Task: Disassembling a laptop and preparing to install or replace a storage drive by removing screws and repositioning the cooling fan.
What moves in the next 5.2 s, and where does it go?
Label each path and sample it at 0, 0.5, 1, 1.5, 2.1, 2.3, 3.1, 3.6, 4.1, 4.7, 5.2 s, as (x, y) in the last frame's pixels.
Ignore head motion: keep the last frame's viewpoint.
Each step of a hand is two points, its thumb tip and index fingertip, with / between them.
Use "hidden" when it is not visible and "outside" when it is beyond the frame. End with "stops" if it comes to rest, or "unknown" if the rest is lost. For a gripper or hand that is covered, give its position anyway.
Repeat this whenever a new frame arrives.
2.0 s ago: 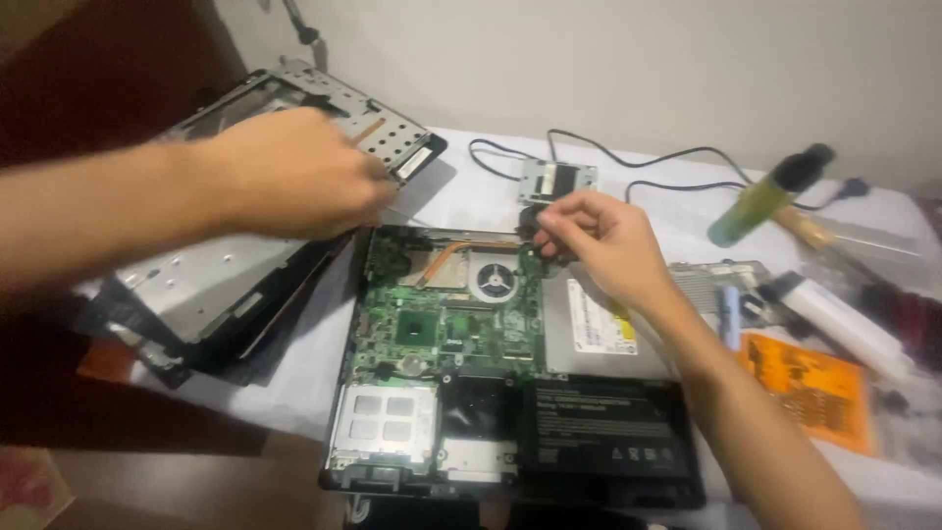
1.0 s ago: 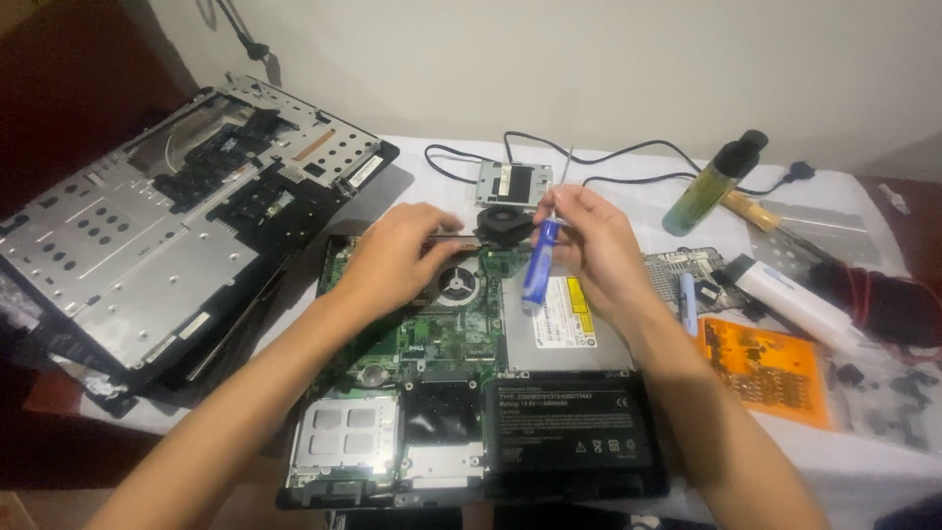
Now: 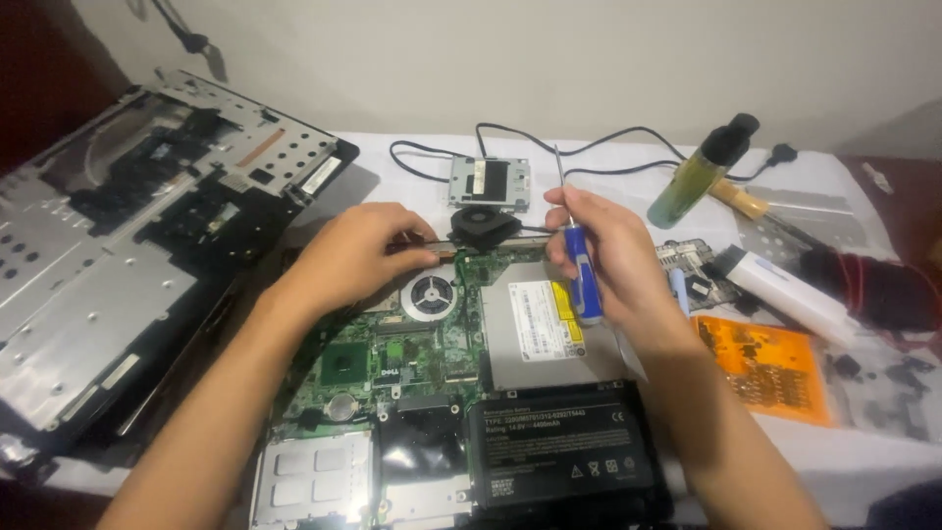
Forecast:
blue-handled screwdriver: (575, 244) (583, 247) (579, 246) (501, 192) (542, 191) (536, 194) (545, 221) (557, 225) (543, 234) (543, 232) (532, 245)
black laptop cooling fan: (484, 225) (484, 225) (484, 225) (486, 226) (478, 193) (468, 208) (468, 209) (470, 217) (455, 226) (459, 245) (436, 231)
left hand: (432, 262)/(431, 242) (431, 221)/(435, 203) (414, 197)/(416, 180) (394, 175)/(397, 162) (456, 235)/(454, 172) (454, 235)/(465, 211) (454, 232)/(459, 213) (458, 235)/(463, 218) (413, 235)/(439, 212) (425, 262)/(439, 190) (424, 251)/(414, 200)
right hand: (571, 190)/(546, 197) (577, 206)/(560, 183) (548, 217)/(524, 189) (495, 249)/(490, 223) (491, 207)/(482, 171) (482, 230)/(480, 184) (516, 242)/(505, 226) (520, 240)/(506, 213) (490, 251)/(491, 211) (493, 237)/(491, 215) (479, 246)/(475, 224)

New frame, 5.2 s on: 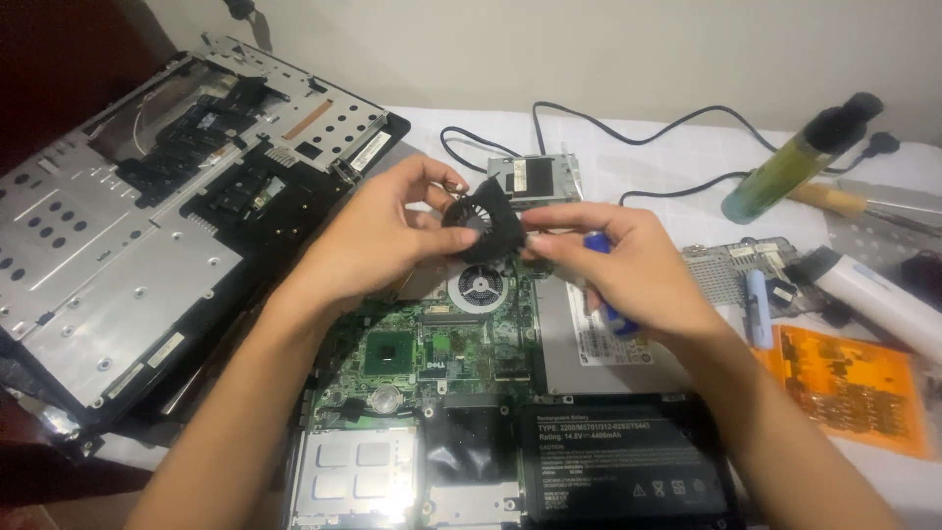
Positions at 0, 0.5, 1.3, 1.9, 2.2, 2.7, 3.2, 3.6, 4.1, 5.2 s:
blue-handled screwdriver: (596, 246) (604, 287) (603, 250) (557, 219) (543, 218) (543, 227) (543, 236) (539, 240) (526, 247) (520, 252)
black laptop cooling fan: (484, 224) (506, 252) (495, 256) (481, 259) (477, 260) (481, 268) (481, 276) stops
left hand: (474, 247)/(464, 190) (518, 295)/(543, 226) (507, 308)/(505, 211) (502, 297)/(479, 226) (500, 295)/(483, 221) (506, 312)/(489, 239) (502, 321)/(487, 243) (501, 323)/(488, 237) (500, 327)/(493, 237) (499, 329)/(484, 249)
right hand: (536, 245)/(531, 218) (549, 230)/(528, 225) (544, 267)/(542, 234) (542, 263)/(528, 256) (529, 265)/(522, 262) (530, 267)/(521, 268) (532, 274)/(520, 275) (532, 276)/(518, 277) (550, 277)/(520, 279) (546, 283)/(521, 279)

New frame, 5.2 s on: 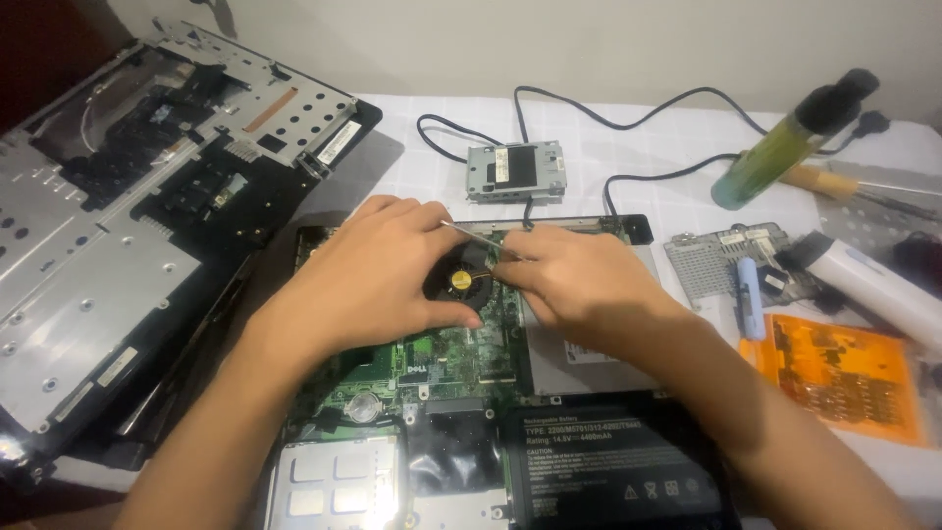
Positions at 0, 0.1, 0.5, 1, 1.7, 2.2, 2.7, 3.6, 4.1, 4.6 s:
blue-handled screwdriver: (500, 249) (500, 249) (517, 224) (513, 231) (569, 237) (887, 246) (838, 267) (778, 292) (766, 304) (762, 294)
black laptop cooling fan: (461, 278) (460, 278) (462, 277) (462, 276) (458, 270) (461, 278) (405, 279) (373, 281) (421, 280) (436, 280)
left hand: (479, 332)/(462, 247) (481, 331)/(470, 239) (482, 331)/(473, 232) (482, 334)/(463, 241) (464, 302)/(464, 249) (474, 303)/(498, 248) (412, 307)/(431, 247) (385, 313)/(401, 251) (433, 308)/(450, 248) (448, 306)/(468, 248)
right hand: (529, 281)/(502, 277) (528, 279)/(499, 281) (511, 271)/(505, 276) (509, 280)/(493, 273) (542, 233)/(515, 218) (834, 245)/(786, 241) (853, 350)/(825, 342) (828, 346)/(790, 349) (813, 370)/(792, 364) (793, 386)/(766, 353)

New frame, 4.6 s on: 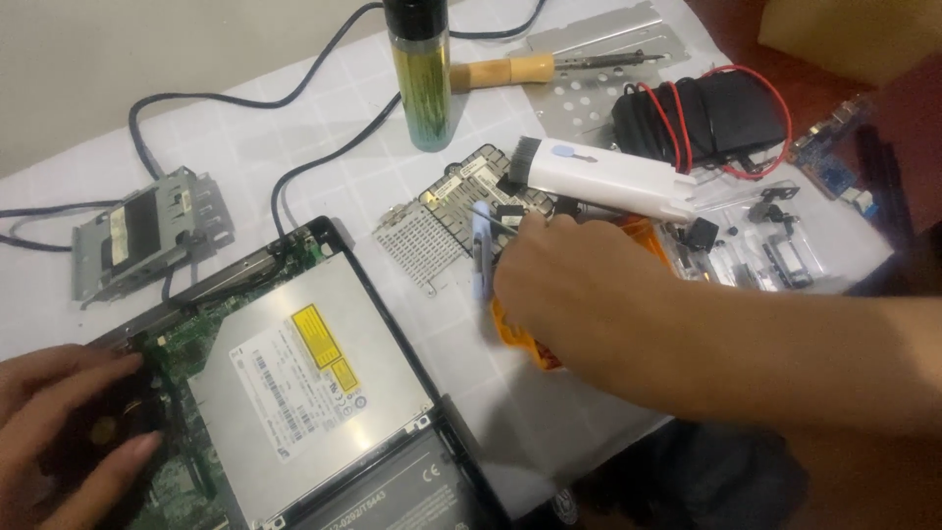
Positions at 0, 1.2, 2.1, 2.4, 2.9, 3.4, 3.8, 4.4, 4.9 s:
blue-handled screwdriver: (509, 230) (323, 304) (245, 334) (213, 328) (106, 345) (123, 350) (111, 366) (139, 366) (129, 367)
black laptop cooling fan: (106, 428) (77, 441) (98, 431) (76, 441) (86, 433) (70, 448) (57, 456) (69, 456) (70, 454)
tiny screw: hidden (277, 361) (220, 384) (215, 397) hidden hidden hidden hidden hidden
left hand: (149, 446)/(132, 363) (129, 485)/(105, 381) (158, 453)/(135, 385) (122, 496)/(83, 359) (43, 512)/outside (21, 524)/(23, 468) (12, 522)/(59, 412) (24, 488)/(81, 414) (83, 509)/(79, 409)
right hand: (573, 315)/(538, 291) (254, 340)/(310, 364) (201, 374)/(251, 383) (201, 385)/(236, 394) (115, 473)/(127, 365) (157, 452)/(114, 376) (142, 470)/(109, 385) (153, 470)/(131, 392) (146, 468)/(130, 391)

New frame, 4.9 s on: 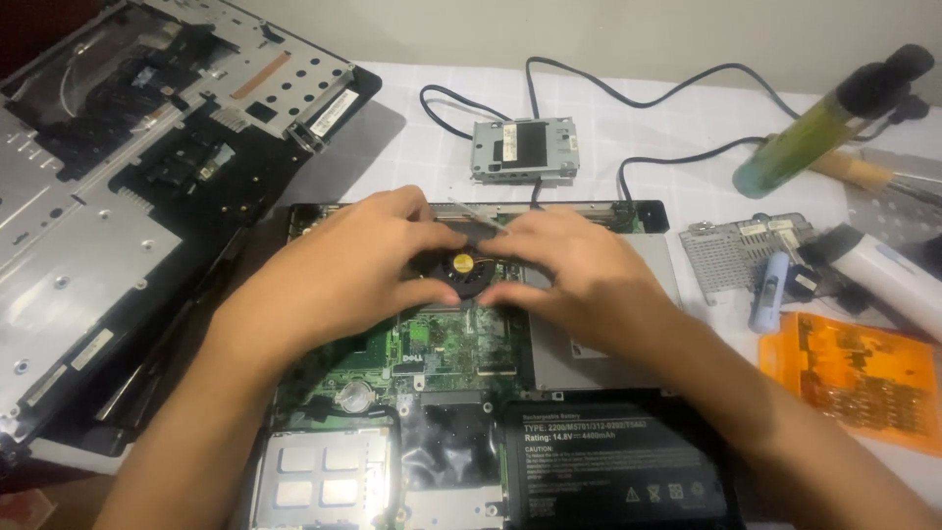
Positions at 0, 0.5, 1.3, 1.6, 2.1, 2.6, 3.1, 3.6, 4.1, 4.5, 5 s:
blue-handled screwdriver: (503, 231) (541, 248) (617, 244) (593, 249) (571, 238) (537, 253) (544, 250) (545, 250) (546, 258) (546, 237) (546, 222)
tiny screw: hidden hidden hidden (561, 289) (522, 262) (487, 206) (500, 195) (491, 195) (486, 190) hidden hidden
left hand: (459, 305)/(462, 240) (456, 303)/(425, 248) (453, 300)/(449, 252) (441, 262)/(445, 228) (450, 236)/(458, 213) (473, 205)/(482, 177) (469, 193)/(481, 145) (479, 197)/(469, 155) (474, 201)/(464, 175) (422, 217)/(416, 188) (399, 260)/(418, 240)
right hand: (483, 303)/(480, 247) (506, 259)/(488, 235) (574, 271)/(552, 278) (570, 286)/(558, 294) (528, 259)/(520, 269) (494, 207)/(484, 234) (504, 199)/(487, 219) (506, 202)/(486, 212) (503, 198)/(487, 205) (521, 192)/(487, 206) (541, 198)/(487, 181)

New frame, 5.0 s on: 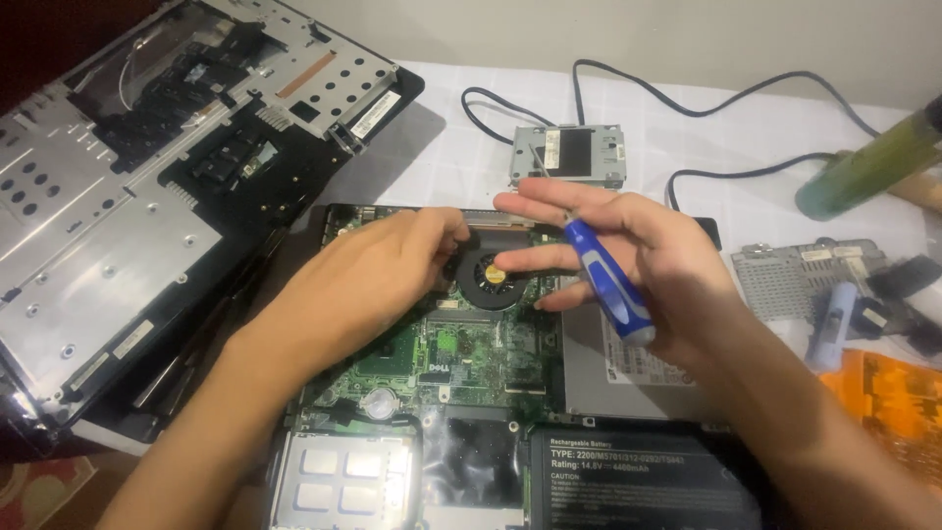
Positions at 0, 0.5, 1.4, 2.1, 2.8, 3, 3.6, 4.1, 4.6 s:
blue-handled screwdriver: (580, 238) (585, 234) (411, 157) (436, 125) (434, 130) (431, 140) (421, 170) (411, 177) (424, 180)
left hand: (426, 268)/(446, 247) (436, 260)/(444, 236) (452, 242)/(456, 211) (448, 230)/(451, 228) (451, 239)/(449, 240) (450, 244)/(447, 242) (447, 245)/(463, 241) (453, 244)/(460, 237) (477, 263)/(462, 197)
right hand: (577, 214)/(521, 191) (571, 233)/(530, 184) (434, 183)/(402, 181) (423, 165)/(406, 141) (417, 162)/(403, 151) (415, 181)/(402, 165) (414, 191)/(367, 81) (408, 183)/(364, 94) (406, 155)/(397, 90)

